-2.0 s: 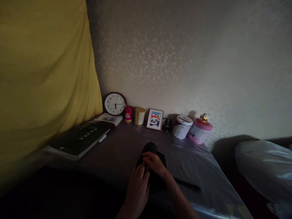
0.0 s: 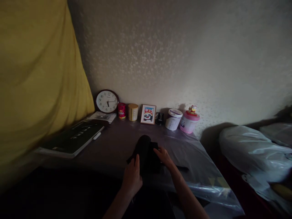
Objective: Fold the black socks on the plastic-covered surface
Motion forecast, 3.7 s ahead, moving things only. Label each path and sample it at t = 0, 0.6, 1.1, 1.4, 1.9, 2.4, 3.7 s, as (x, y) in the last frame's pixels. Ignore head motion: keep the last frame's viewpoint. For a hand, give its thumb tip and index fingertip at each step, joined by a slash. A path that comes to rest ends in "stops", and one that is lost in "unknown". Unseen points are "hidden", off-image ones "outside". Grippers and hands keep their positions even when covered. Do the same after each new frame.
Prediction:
right hand: (155, 149)/(155, 148) (141, 147)/(144, 141) (137, 148)/(137, 144) (137, 150)/(134, 147) (137, 149)/(133, 151) (153, 138)/(151, 137) unknown

